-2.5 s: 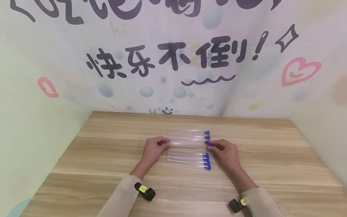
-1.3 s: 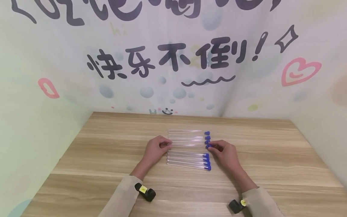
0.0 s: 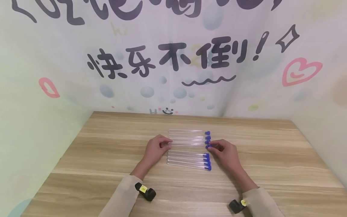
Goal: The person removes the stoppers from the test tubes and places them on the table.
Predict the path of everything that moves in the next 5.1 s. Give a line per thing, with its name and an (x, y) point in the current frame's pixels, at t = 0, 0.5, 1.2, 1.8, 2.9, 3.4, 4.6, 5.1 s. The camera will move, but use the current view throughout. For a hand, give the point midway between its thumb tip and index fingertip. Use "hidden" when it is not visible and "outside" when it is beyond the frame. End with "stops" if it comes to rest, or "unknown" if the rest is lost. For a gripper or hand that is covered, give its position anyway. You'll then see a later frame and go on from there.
right hand: (208, 146) (209, 145) (213, 141) (209, 150) (208, 152) stops

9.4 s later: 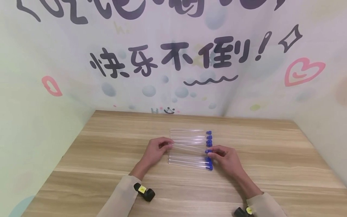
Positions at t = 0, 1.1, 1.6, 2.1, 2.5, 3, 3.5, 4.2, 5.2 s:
blue stopper: (208, 151) (213, 146) (211, 148) stops

